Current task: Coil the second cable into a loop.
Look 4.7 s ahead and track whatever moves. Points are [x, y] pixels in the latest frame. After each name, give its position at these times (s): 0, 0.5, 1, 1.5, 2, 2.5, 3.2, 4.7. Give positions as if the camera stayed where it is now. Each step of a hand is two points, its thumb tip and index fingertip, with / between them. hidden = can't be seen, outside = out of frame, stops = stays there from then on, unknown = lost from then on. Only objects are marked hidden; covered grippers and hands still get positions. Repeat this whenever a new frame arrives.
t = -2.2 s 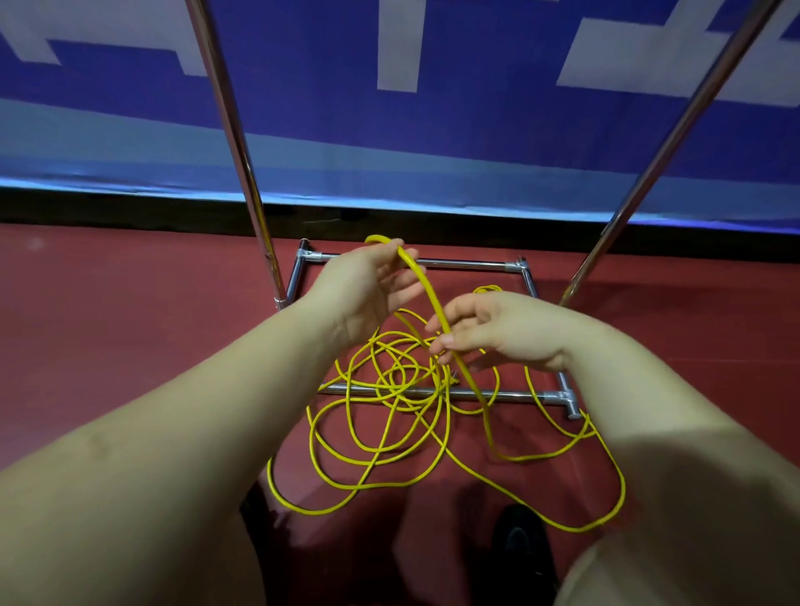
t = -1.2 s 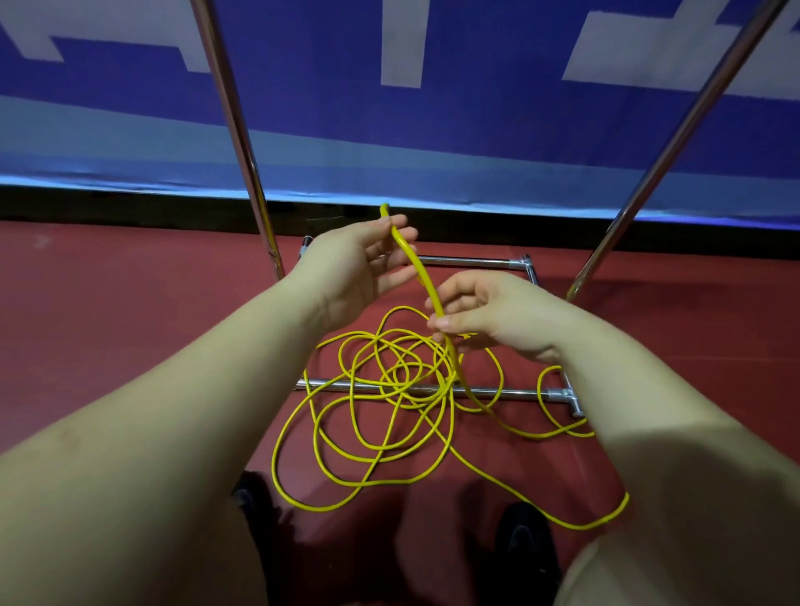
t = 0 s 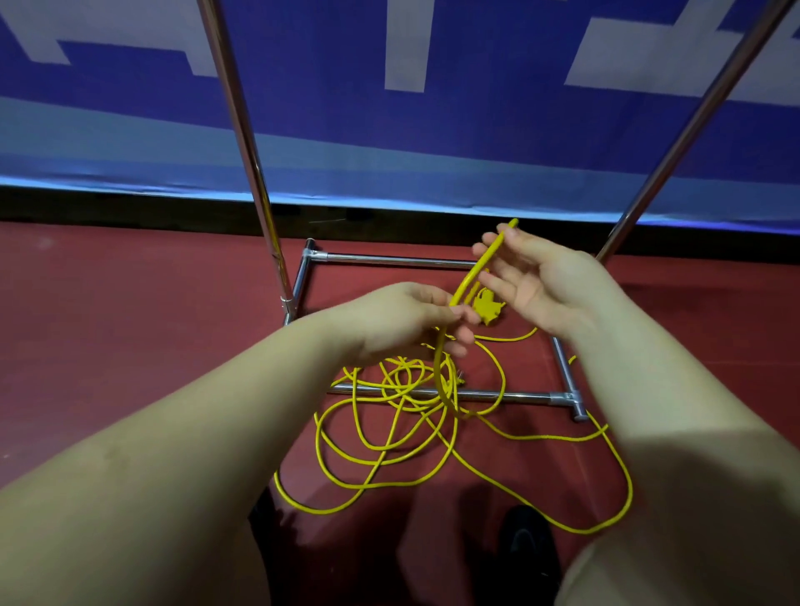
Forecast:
yellow extension cable: [425, 387] [423, 381] [424, 382] [430, 381] [430, 383] [438, 384] [449, 395] [431, 390]
left hand: [462, 308]/[476, 322] [411, 230]/[427, 233] [441, 264]/[449, 259] [441, 268]/[455, 262] [433, 253]/[443, 250] [453, 250]/[457, 233] [495, 293]/[513, 307] [460, 312]/[469, 319]
right hand: [497, 227]/[494, 222] [445, 297]/[438, 288] [450, 283]/[443, 276] [468, 260]/[466, 246] [451, 316]/[447, 297] [512, 273]/[508, 269] [527, 242]/[524, 241] [485, 241]/[493, 231]

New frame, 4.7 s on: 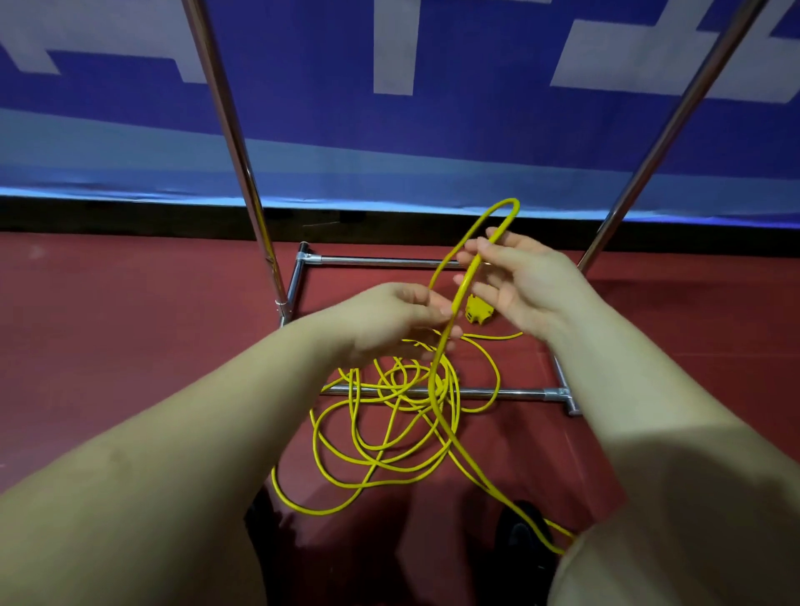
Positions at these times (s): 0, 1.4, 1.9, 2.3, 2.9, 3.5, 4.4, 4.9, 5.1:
yellow extension cable: [422, 387] [408, 380] [409, 383] [401, 378] [407, 375] [399, 379] [404, 379] [399, 379] [394, 382]
left hand: [449, 311]/[457, 316] [389, 238]/[391, 233] [447, 312]/[456, 309] [400, 230]/[405, 224] [445, 287]/[460, 284] [429, 269]/[447, 269] [419, 238]/[438, 244] [407, 236]/[420, 233] [394, 227]/[403, 223]
right hand: [472, 240]/[479, 230] [427, 323]/[419, 302] [473, 250]/[477, 236] [421, 323]/[416, 297] [472, 230]/[476, 222] [465, 243]/[462, 224] [441, 271]/[436, 254] [430, 288]/[428, 280] [399, 344]/[394, 331]

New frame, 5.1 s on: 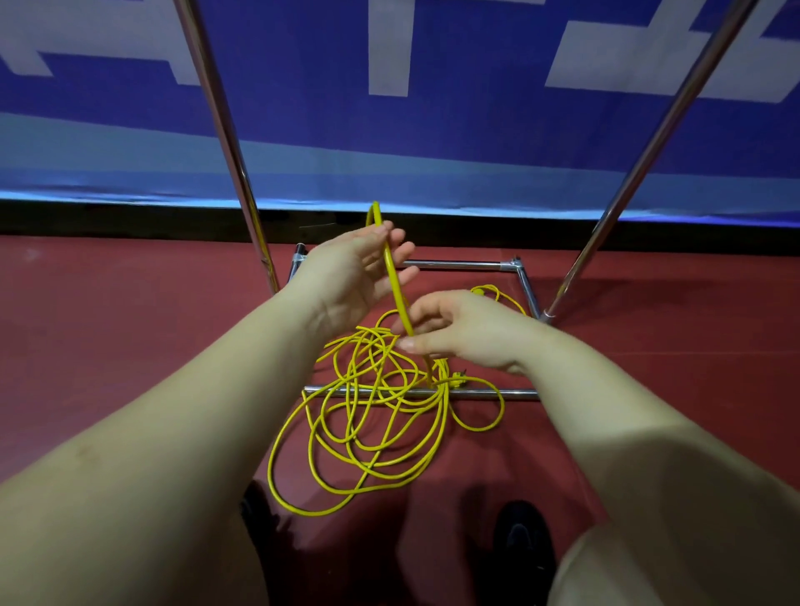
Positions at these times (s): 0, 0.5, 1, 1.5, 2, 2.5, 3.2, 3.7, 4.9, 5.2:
yellow extension cable: [390, 384] [396, 380] [391, 379] [400, 382] [398, 378] [404, 382] [401, 384] [399, 386] [419, 381] [417, 382]
left hand: [389, 228]/[398, 224] [435, 289]/[451, 298] [388, 231]/[402, 231] [445, 294]/[452, 284] [408, 225]/[412, 223] [444, 276]/[452, 275] [452, 304]/[463, 310] [397, 227]/[411, 225] [457, 304]/[460, 278] [458, 288]/[458, 291]
right hand: [395, 345]/[390, 333] [483, 224]/[480, 223] [406, 327]/[405, 321] [470, 232]/[470, 233] [426, 295]/[425, 277] [488, 214]/[481, 216] [480, 220]/[485, 218] [428, 293]/[430, 279] [497, 216]/[503, 201] [497, 214]/[501, 203]

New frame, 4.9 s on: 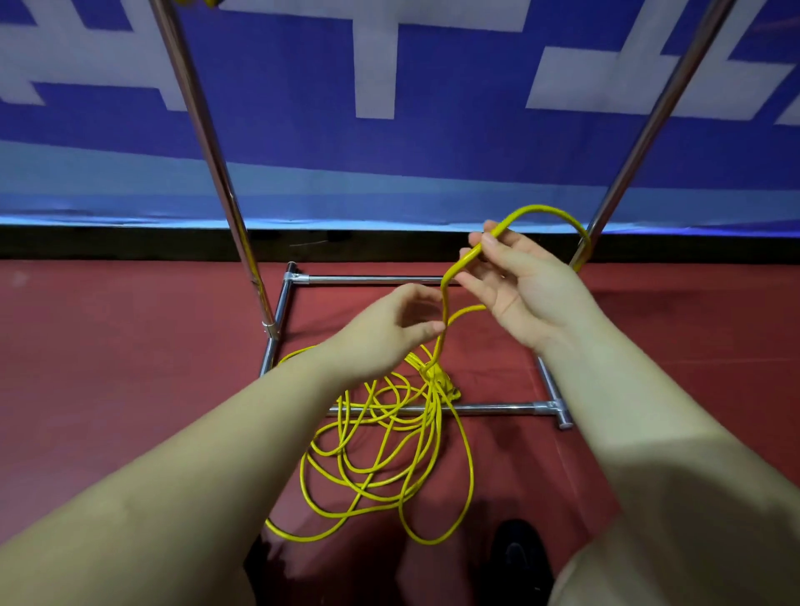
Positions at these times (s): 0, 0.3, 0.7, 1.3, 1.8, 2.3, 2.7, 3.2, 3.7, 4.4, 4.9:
yellow extension cable: [406, 402] [404, 403] [406, 405] [392, 422] [395, 418] [392, 412] [390, 408] [388, 399] [382, 395] stops
left hand: [442, 324]/[445, 298] [442, 308]/[442, 311] [409, 255]/[414, 262] [436, 304]/[451, 356] [387, 253]/[405, 272] [447, 293]/[454, 307] [435, 277]/[450, 293] [394, 265]/[420, 284] [363, 251]/[392, 261] [407, 271]/[401, 317] [403, 259]/[403, 270]
right hand: [478, 238]/[482, 224] [477, 236]/[480, 227] [416, 351]/[410, 336] [492, 239]/[487, 237] [410, 358]/[410, 344] [452, 252]/[449, 258] [476, 233]/[475, 238] [480, 229]/[473, 232] [394, 269]/[389, 305] [469, 253]/[460, 266] [469, 249]/[460, 271]

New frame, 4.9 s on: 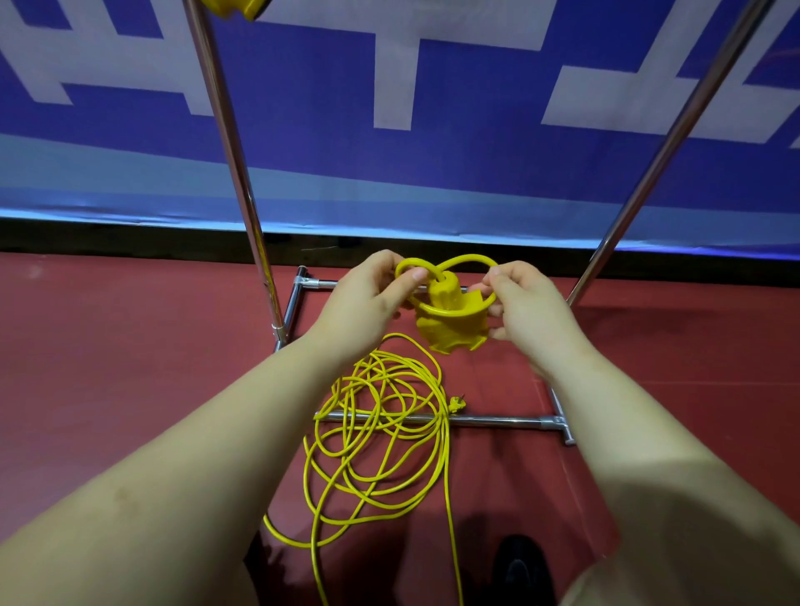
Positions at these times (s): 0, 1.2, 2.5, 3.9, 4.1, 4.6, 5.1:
yellow extension cable: [391, 402] [397, 402] [393, 398] [388, 404] [386, 409] [390, 414] [373, 406]
left hand: [422, 270]/[421, 280] [420, 251]/[395, 273] [365, 251]/[401, 255] [384, 270]/[412, 306] [394, 289]/[410, 306] [437, 282]/[415, 326] [310, 229]/[311, 269]
right hand: [486, 262]/[477, 283] [517, 262]/[512, 264] [482, 302]/[473, 296] [428, 342]/[429, 280] [436, 311]/[439, 268] [445, 285]/[431, 315] [468, 333]/[488, 347]

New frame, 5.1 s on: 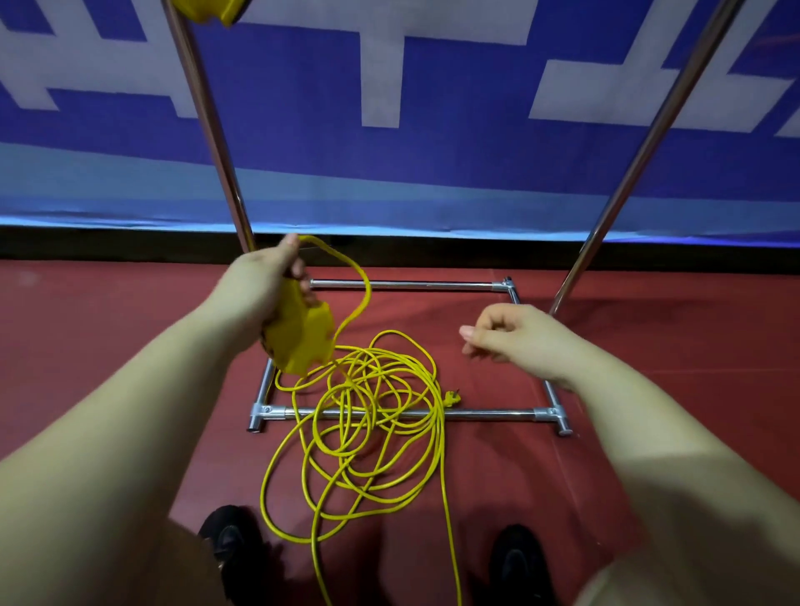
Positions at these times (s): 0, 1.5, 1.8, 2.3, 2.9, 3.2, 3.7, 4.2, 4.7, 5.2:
yellow extension cable: [362, 402] [366, 404] [359, 388] [359, 379] [368, 382] [379, 380] [380, 382] [384, 390] [365, 389] [359, 388]
left hand: [296, 231]/[297, 270] [398, 340]/[395, 347] [378, 277]/[383, 305] [374, 270]/[379, 298] [396, 298]/[376, 297] [385, 282]/[389, 297] [368, 270]/[388, 285] [404, 298]/[419, 311] [368, 276]/[381, 278] [317, 260]/[327, 265]
right hand: [455, 328]/[474, 342] [463, 261]/[461, 263] [438, 256]/[431, 273] [411, 291]/[417, 286] [405, 315]/[401, 309] [395, 307]/[395, 300] [445, 281]/[442, 288] [464, 262]/[453, 276] [367, 340]/[379, 338] [378, 342]/[395, 374]

